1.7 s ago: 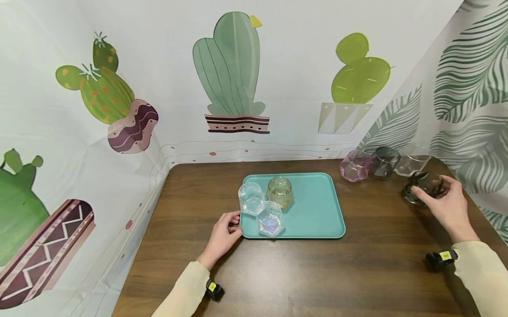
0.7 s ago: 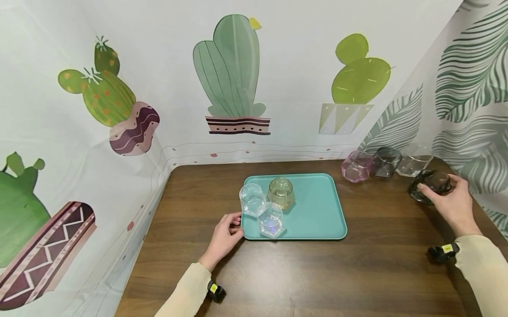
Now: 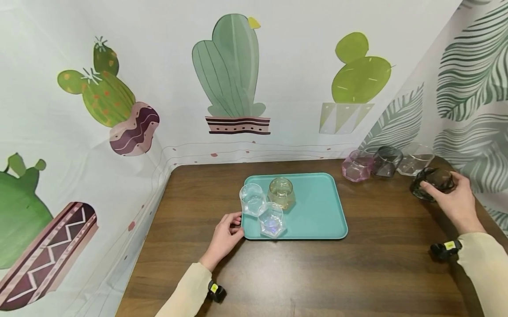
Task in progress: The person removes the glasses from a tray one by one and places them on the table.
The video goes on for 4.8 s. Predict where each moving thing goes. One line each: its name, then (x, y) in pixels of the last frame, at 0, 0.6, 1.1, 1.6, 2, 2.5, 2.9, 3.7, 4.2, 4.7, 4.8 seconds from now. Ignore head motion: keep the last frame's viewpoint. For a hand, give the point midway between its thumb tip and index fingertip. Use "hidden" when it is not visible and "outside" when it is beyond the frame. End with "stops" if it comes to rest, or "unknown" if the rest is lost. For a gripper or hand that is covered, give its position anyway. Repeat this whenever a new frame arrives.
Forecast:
right hand: (442, 178) (442, 177) (450, 178) (454, 181) (438, 181) (400, 183) (369, 185) (331, 187) (317, 187) (306, 187) (303, 187)

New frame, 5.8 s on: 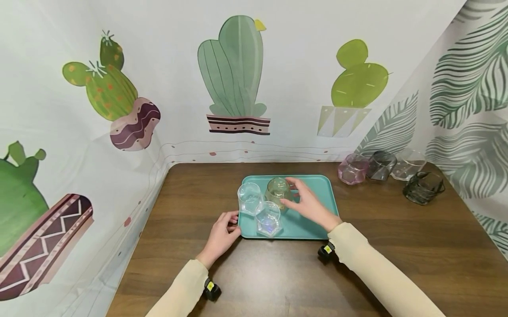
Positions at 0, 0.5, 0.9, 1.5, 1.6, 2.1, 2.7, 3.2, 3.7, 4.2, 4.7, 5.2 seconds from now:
amber glass: (279, 193) (279, 192) (280, 194) (289, 196) (291, 197) (301, 201) (314, 204) (327, 204) (349, 201) (373, 198) (387, 191) (390, 188)
right hand: (284, 190) (280, 191) (281, 191) (289, 194) (291, 194) (302, 198) (317, 201) (331, 201) (354, 199) (378, 195) (394, 189) (400, 186)

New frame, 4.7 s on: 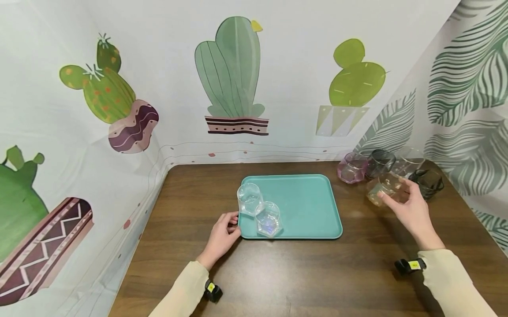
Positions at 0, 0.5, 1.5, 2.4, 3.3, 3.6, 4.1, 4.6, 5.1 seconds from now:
amber glass: (386, 189) (390, 187) (391, 185) (394, 184) stops
right hand: (393, 187) (399, 184) (400, 184) (406, 186) (402, 191) (387, 192) (357, 193) (324, 198) (294, 207)

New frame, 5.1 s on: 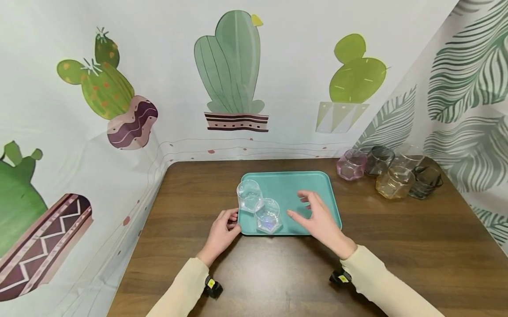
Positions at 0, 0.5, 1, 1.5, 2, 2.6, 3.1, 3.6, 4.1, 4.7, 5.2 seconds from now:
iridescent clear glass: (268, 217) (268, 216) (269, 215) (273, 216) (286, 214) (304, 210) (323, 201) (350, 190) (362, 186) stops
right hand: (294, 203) (273, 211) (268, 213) (273, 213) (287, 212) (307, 207) (328, 199) (356, 188) (369, 185) stops

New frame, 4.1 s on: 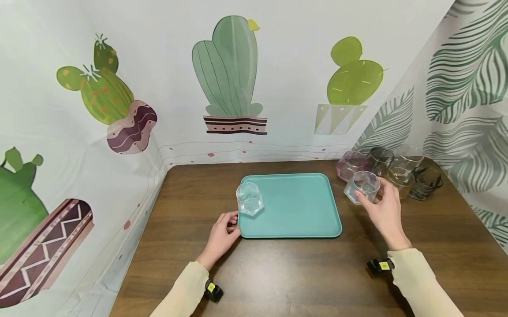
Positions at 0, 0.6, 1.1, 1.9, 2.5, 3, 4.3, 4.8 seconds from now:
right hand: (368, 187) (368, 187) (372, 187) (377, 187) (364, 184) (328, 183) (255, 195) (250, 195)

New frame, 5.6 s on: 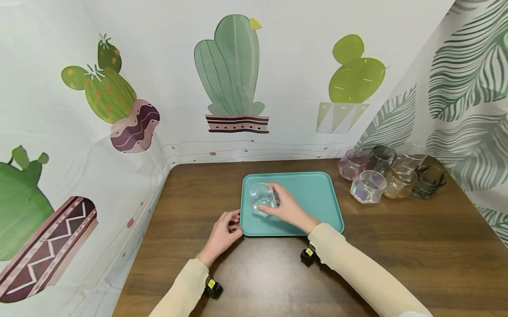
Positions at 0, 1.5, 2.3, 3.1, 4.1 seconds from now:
clear glass: (264, 200) (339, 210) (393, 214) (384, 216) (382, 212)
right hand: (262, 197) (343, 208) (399, 214) (392, 215) (390, 211)

